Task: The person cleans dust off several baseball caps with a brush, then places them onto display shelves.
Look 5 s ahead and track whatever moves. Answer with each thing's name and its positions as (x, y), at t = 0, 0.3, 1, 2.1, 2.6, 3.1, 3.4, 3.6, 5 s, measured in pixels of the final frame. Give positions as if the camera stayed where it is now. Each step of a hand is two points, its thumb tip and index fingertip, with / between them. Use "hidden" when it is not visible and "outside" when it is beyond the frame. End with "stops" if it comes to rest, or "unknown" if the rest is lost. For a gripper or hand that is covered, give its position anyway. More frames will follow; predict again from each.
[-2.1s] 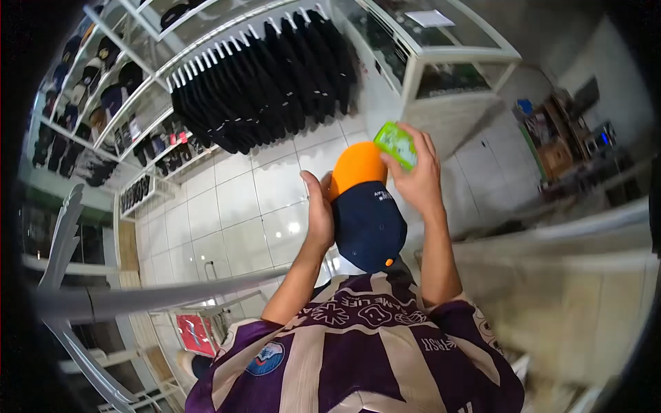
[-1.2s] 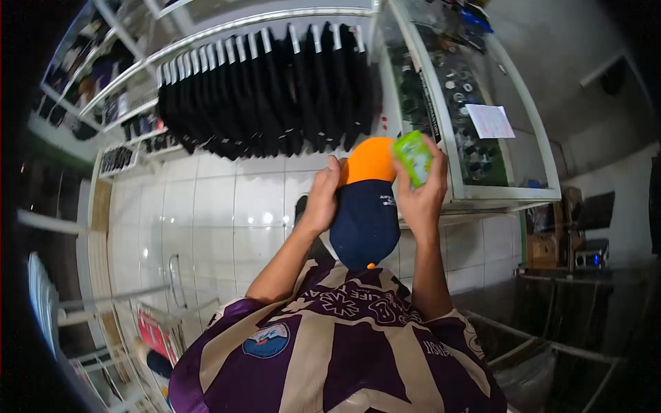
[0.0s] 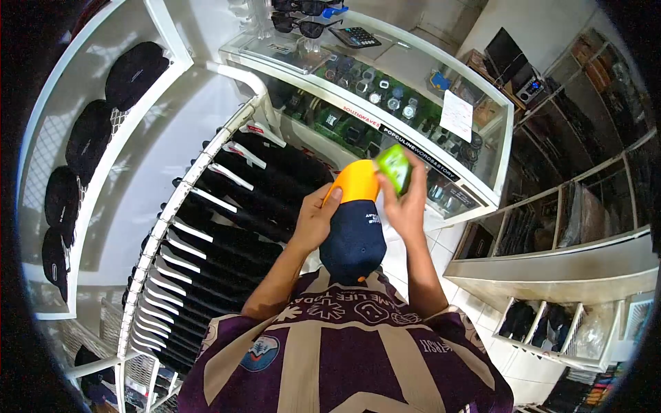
navy cap with orange brim: (354, 223) (355, 226) (422, 254) (531, 344) (537, 373) (535, 393) (532, 403) (528, 409) outside
green cleaning brush: (393, 168) (400, 174) (466, 242) (534, 368) (533, 392) outside outside outside outside
left hand: (339, 189)/(351, 190) (336, 192)/(350, 188) (414, 217)/(424, 219) (545, 325)/(541, 332) (549, 368)/(542, 374) (546, 389)/(538, 395) (543, 397)/(536, 402) (540, 401)/(534, 406) outside
right hand: (383, 174)/(403, 151) (386, 178)/(408, 158) (453, 243)/(477, 230) (534, 363)/(537, 369) (537, 387)/(533, 399) (521, 412)/outside outside outside outside

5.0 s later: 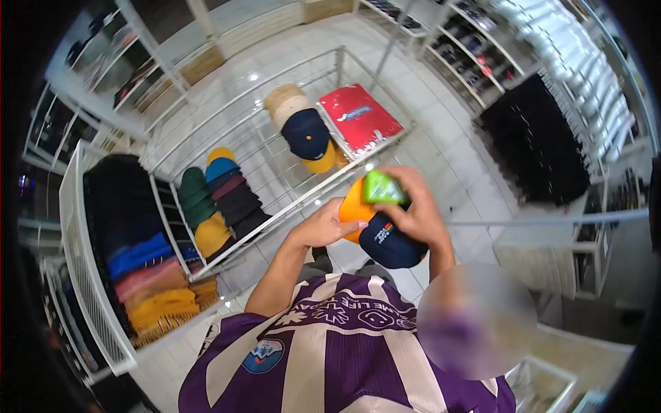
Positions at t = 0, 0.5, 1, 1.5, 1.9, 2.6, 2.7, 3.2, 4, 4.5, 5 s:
navy cap with orange brim: (382, 229) (380, 324) (346, 398) (342, 366) (334, 359) (333, 345) (331, 349) (350, 345) (348, 340) (360, 351) (338, 341)
green cleaning brush: (383, 189) (420, 298) (364, 402) (382, 374) (347, 351) (336, 348) (356, 358) (324, 328) (372, 353) (364, 386) (366, 378)
left hand: (367, 226)/(373, 213) (363, 321)/(371, 314) (347, 392)/(355, 388) (337, 356)/(345, 354) (328, 345)/(337, 345) (369, 324)/(362, 333) (370, 331)/(360, 340) (379, 321)/(370, 336) (360, 336)/(369, 334) (345, 335)/(360, 336) (359, 344)/(364, 349)
right hand: (380, 206)/(383, 171) (409, 303)/(432, 288) (353, 400)/(377, 399) (366, 370)/(393, 373) (341, 355)/(369, 358) (326, 351)/(343, 341) (346, 358)/(369, 355) (322, 338)/(324, 322) (360, 349)/(389, 349) (362, 395)/(384, 378) (347, 374)/(384, 366)

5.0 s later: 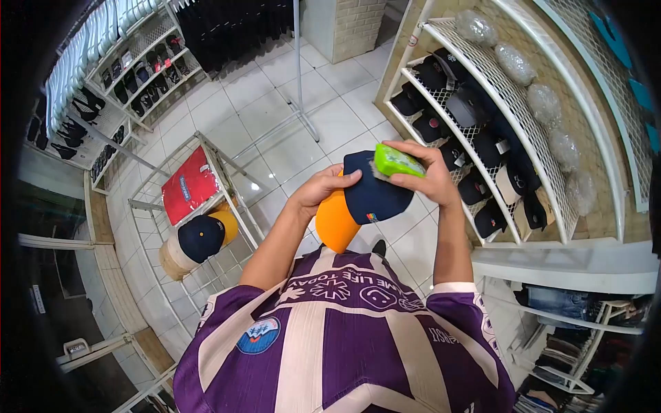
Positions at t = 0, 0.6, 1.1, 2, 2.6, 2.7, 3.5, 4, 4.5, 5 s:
navy cap with orange brim: (360, 196) (350, 200) (345, 184) (344, 188) (334, 161) (337, 161) (346, 193) (346, 192) (351, 202) (354, 201)
green cleaning brush: (398, 163) (392, 169) (372, 174) (380, 159) (370, 198) (375, 195) (364, 178) (377, 162) (378, 159) (381, 166)
left hand: (360, 173)/(373, 170) (344, 167)/(358, 172) (344, 153)/(355, 163) (329, 155)/(343, 164) (313, 147)/(324, 135) (313, 148)/(322, 138) (355, 197)/(356, 183) (347, 197)/(347, 184) (352, 217)/(357, 201) (352, 216)/(356, 197)
right hand: (391, 183)/(384, 145) (387, 178)/(396, 149) (362, 187)/(378, 151) (375, 165)/(391, 140) (378, 187)/(358, 182) (383, 186)/(363, 181) (362, 185)/(372, 151) (366, 170)/(378, 140) (368, 170)/(378, 140) (377, 166)/(388, 141)

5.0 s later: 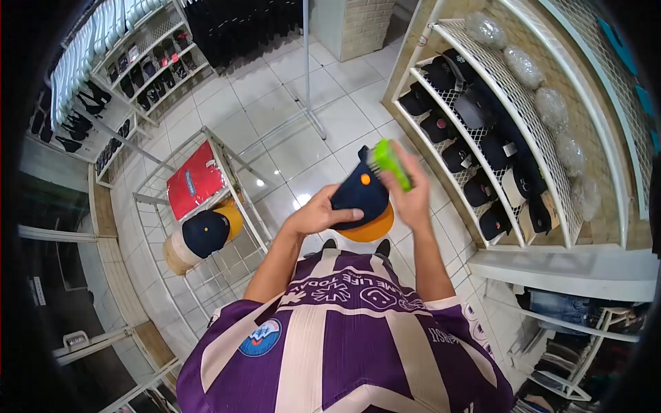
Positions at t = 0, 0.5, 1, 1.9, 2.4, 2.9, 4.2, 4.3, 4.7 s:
navy cap with orange brim: (362, 199) (359, 184) (362, 178) (354, 189) (363, 187) (351, 188) (359, 210) (357, 215) (361, 216)
green cleaning brush: (390, 165) (396, 167) (401, 175) (396, 167) (394, 187) (386, 172) (383, 180) (371, 185) (379, 170)
left hand: (360, 214)/(365, 196) (353, 205)/(355, 183) (359, 194)/(356, 177) (352, 215)/(352, 184) (356, 201)/(352, 193) (356, 195)/(359, 187) (355, 214)/(367, 196) (361, 219)/(369, 198) (362, 217)/(367, 202)
right hand: (387, 165)/(398, 140) (388, 166)/(395, 148) (391, 180)/(408, 157) (386, 168)/(395, 148) (379, 194)/(400, 164) (374, 182)/(393, 152) (373, 196)/(378, 158) (363, 199)/(367, 160) (371, 185)/(381, 151)

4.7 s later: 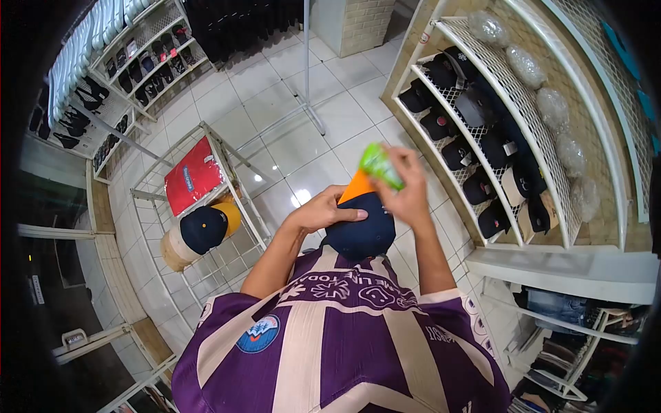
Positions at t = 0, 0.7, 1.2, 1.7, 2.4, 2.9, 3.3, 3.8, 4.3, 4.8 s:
navy cap with orange brim: (362, 214) (349, 191) (361, 203) (342, 203) (372, 210) (406, 199) (437, 182) (457, 179) (445, 202) (462, 226)
green cleaning brush: (381, 167) (392, 183) (412, 159) (390, 182) (422, 171) (446, 174) (491, 199) (496, 184) (499, 191) (468, 192)
left hand: (363, 215)/(368, 199) (319, 162)/(338, 167) (348, 183)/(359, 190) (322, 172)/(340, 180) (358, 187)/(369, 197) (388, 175)/(398, 178) (411, 164)/(421, 163) (420, 191)/(398, 176) (430, 198)/(416, 206) (450, 202)/(436, 204)
right hand: (373, 182)/(383, 148) (382, 194)/(395, 164) (395, 167)/(417, 145) (376, 192)/(398, 164) (408, 176)/(426, 159) (431, 186)/(449, 160) (471, 208)/(500, 177) (481, 192)/(476, 181) (499, 189)/(490, 178) (467, 196)/(477, 171)

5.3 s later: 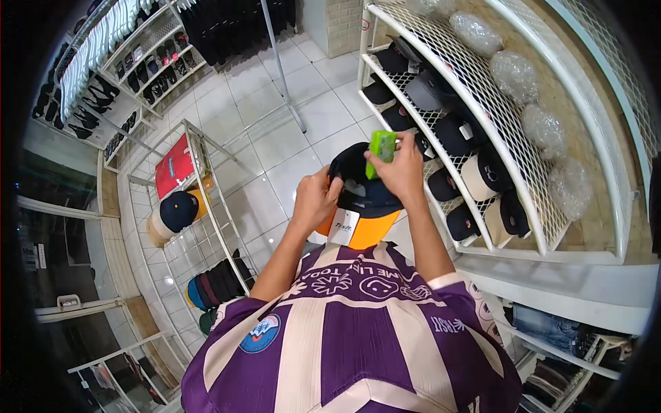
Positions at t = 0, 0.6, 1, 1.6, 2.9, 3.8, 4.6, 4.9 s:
navy cap with orange brim: (364, 194) (363, 184) (362, 190) (361, 188) (333, 191) (266, 177) (259, 177) (257, 176)
green cleaning brush: (380, 152) (390, 147) (368, 154) (371, 149) (339, 161) (285, 144) (275, 140) (277, 139)
left hand: (340, 176)/(336, 177) (336, 175)/(334, 158) (340, 180)/(339, 164) (337, 180)/(336, 163) (314, 190)/(323, 166) (251, 184)/(265, 162) (241, 185)/(255, 165) (241, 183)/(254, 161)
right hand: (372, 151)/(400, 134) (379, 147)/(407, 136) (354, 157)/(383, 141) (357, 153)/(389, 139) (332, 170)/(348, 144) (272, 149)/(300, 126) (263, 142)/(290, 122) (266, 140)/(293, 121)

